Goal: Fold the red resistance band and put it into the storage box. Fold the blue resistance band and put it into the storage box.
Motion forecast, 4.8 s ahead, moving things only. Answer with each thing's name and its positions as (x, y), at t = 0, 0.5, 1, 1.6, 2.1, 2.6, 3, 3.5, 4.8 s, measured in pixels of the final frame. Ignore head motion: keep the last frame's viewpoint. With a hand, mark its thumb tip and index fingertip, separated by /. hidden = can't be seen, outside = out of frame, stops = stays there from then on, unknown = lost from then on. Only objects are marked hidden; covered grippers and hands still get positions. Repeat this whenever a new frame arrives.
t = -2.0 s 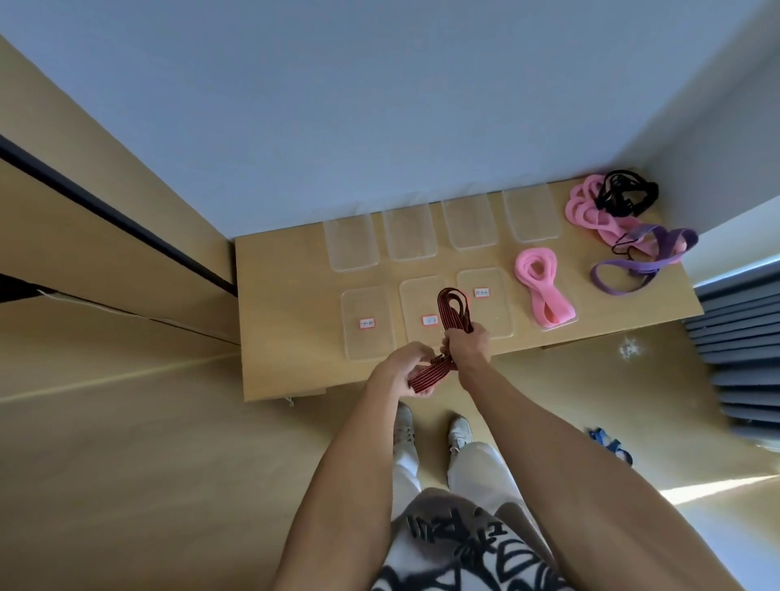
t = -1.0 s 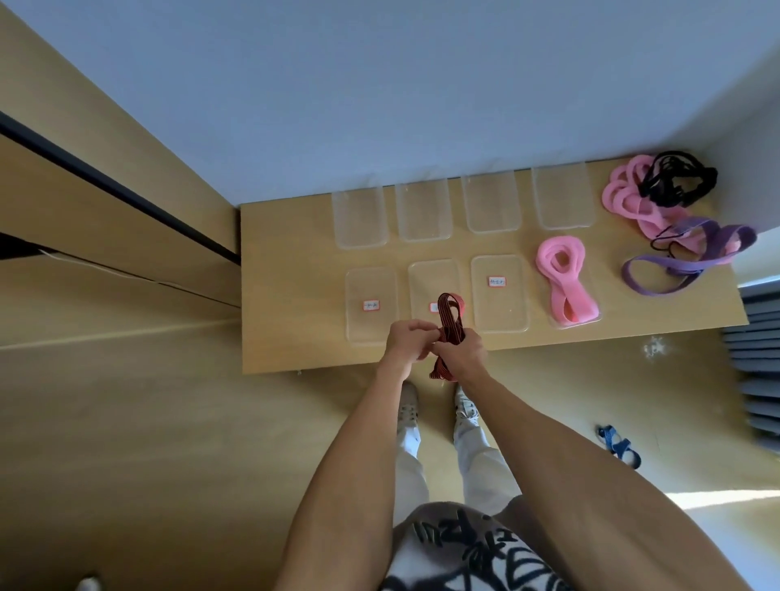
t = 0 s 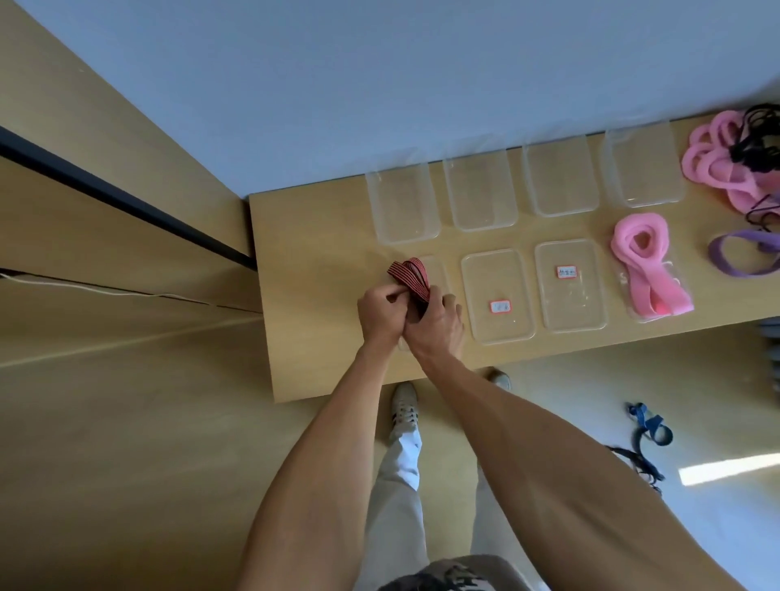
red striped resistance band: (413, 288) (419, 301) (437, 304) (448, 325) stops
blue striped resistance band: (648, 424) (648, 424) (648, 424) (648, 424) (648, 424) (648, 424) (648, 424) (648, 424) (694, 422)
left hand: (406, 297)/(414, 293) (393, 290)/(389, 277) (419, 289)/(421, 271) (773, 422)/outside outside outside outside (744, 488)/(747, 470) (700, 431)/(713, 431)
right hand: (411, 308)/(430, 297) (444, 318)/(441, 303) (467, 327)/(472, 302) outside outside outside outside outside (703, 434)/(704, 436)

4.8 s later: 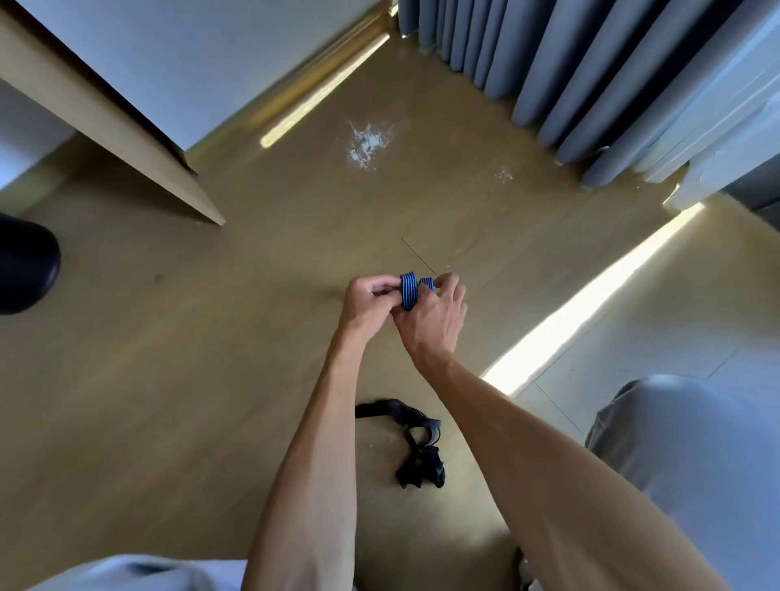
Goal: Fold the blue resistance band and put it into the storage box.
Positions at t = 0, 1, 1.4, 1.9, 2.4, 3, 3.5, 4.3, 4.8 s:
blue striped resistance band: (412, 290) (405, 335) (394, 331) (383, 329) (105, 412) hidden hidden hidden hidden
left hand: (397, 300)/(409, 287) (393, 322)/(401, 333) (376, 326)/(382, 317) (354, 314)/(370, 324) unknown
right hand: (402, 303)/(417, 305) (394, 309)/(401, 316) (392, 313)/(401, 319) (361, 295)/(375, 309) unknown

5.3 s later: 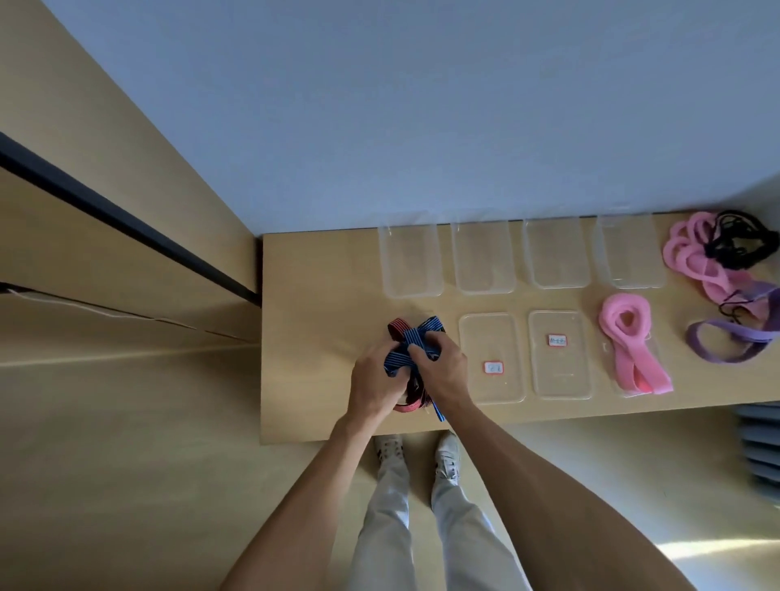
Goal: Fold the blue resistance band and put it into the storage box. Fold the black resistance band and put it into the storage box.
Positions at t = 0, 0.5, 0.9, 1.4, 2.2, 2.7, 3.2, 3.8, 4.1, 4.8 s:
left hand: (404, 368)/(409, 350) (387, 355)/(385, 322) (396, 373)/(394, 343) (570, 423)/(561, 388) outside outside outside outside outside (618, 542)/(622, 531)
right hand: (414, 346)/(423, 335) (414, 342)/(425, 328) (459, 376)/(463, 350) (646, 448)/(638, 405) outside outside outside outside outside (630, 560)/(636, 547)

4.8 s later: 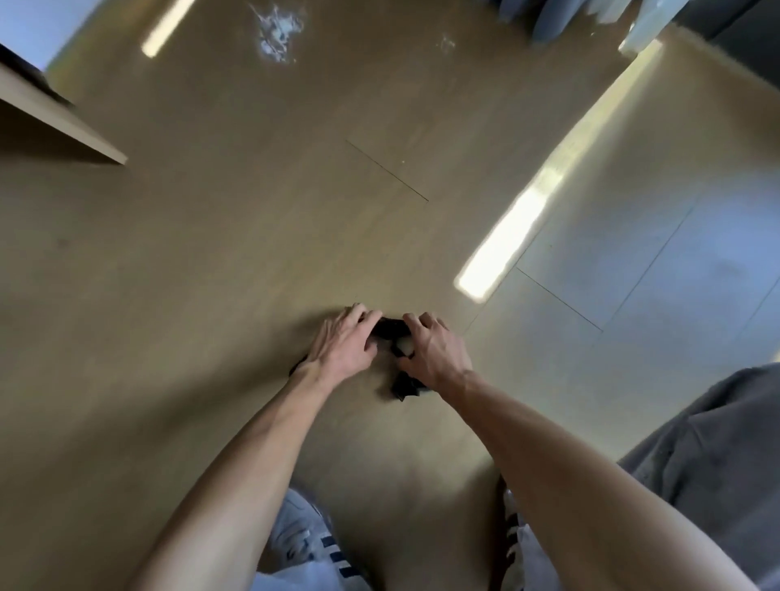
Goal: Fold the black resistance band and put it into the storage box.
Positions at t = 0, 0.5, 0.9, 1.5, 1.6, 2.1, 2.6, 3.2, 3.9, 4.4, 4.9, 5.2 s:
black resistance band with hooks: (396, 347) (390, 346) (292, 303) hidden hidden hidden hidden hidden hidden hidden hidden hidden
left hand: (372, 343)/(375, 315) (363, 344)/(371, 339) (194, 346)/(182, 322) unknown
right hand: (403, 353)/(408, 319) (420, 352)/(407, 351) (337, 340)/(315, 320) unknown

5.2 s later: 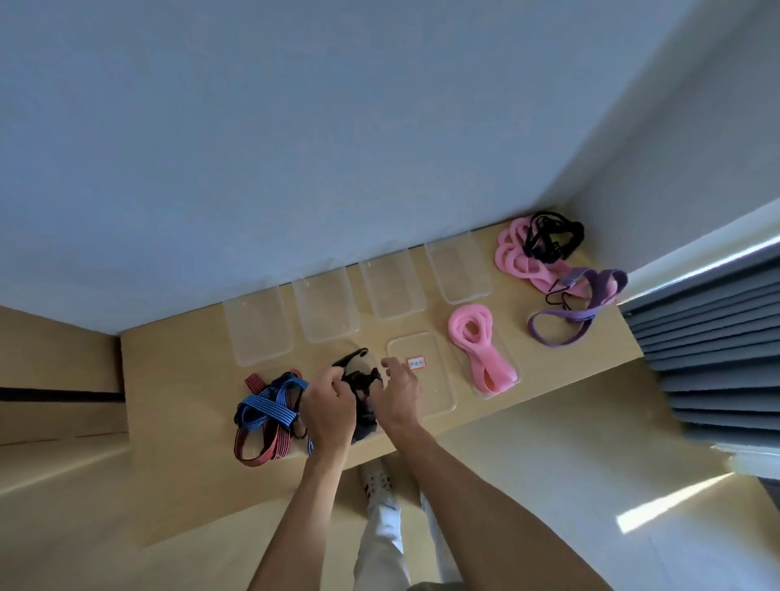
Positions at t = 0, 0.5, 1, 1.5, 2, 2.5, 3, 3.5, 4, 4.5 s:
black resistance band with hooks: (552, 236) (552, 236) (552, 236) (552, 236) (611, 203) (596, 225) (627, 273) (464, 374) (346, 397) (367, 397)
left hand: (332, 380)/(344, 375) (515, 292)/(521, 287) (572, 288)/(571, 286) (545, 251)/(543, 242) (650, 180)/(655, 175) (584, 212)/(599, 218) (658, 281)/(681, 274) (453, 366)/(461, 370) (298, 376)/(299, 368) (347, 356)/(353, 349)
right hand: (382, 386)/(382, 366) (547, 318)/(534, 299) (647, 316)/(630, 309) (604, 266)/(595, 265) (613, 190)/(620, 177) (643, 172)/(632, 183) (644, 244)/(645, 251) (473, 347)/(473, 346) (340, 380)/(345, 361) (392, 360)/(398, 344)

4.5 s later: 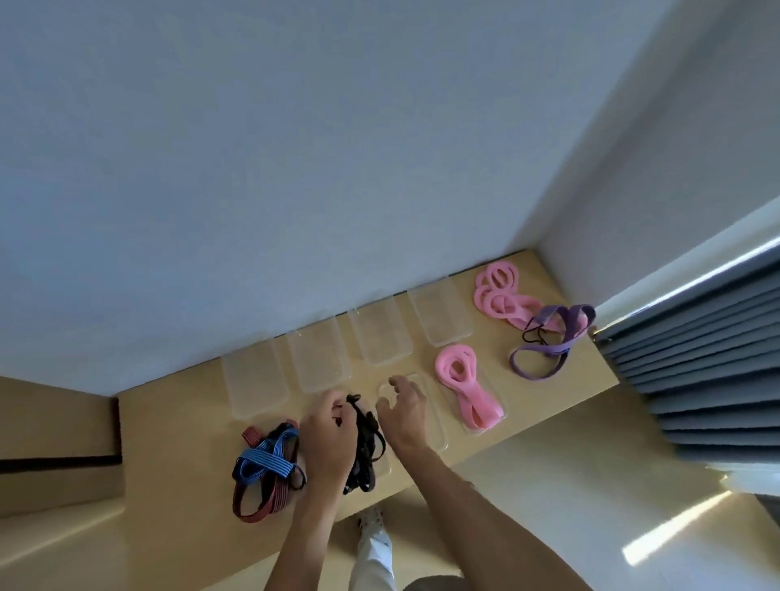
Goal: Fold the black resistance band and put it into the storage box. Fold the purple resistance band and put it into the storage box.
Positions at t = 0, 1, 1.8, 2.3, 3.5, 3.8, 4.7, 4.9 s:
black resistance band with hooks: (363, 441) (349, 427) stops
purple resistance band: (552, 340) (552, 340) (583, 309) (596, 274) (658, 305) (664, 330) (670, 274) (651, 287)
left hand: (343, 403)/(348, 396) (607, 352)/(624, 359) (589, 319)/(580, 319) (613, 265)/(604, 270) (625, 316)/(640, 311) (646, 316)/(656, 322) (724, 230)/(730, 232) (588, 245)/(569, 258)
right hand: (385, 404)/(390, 387) (662, 370)/(653, 352) (627, 345)/(626, 330) (594, 294)/(604, 275) (696, 261)/(697, 276) (712, 319)/(700, 327) (654, 270)/(633, 252) (639, 280)/(646, 265)

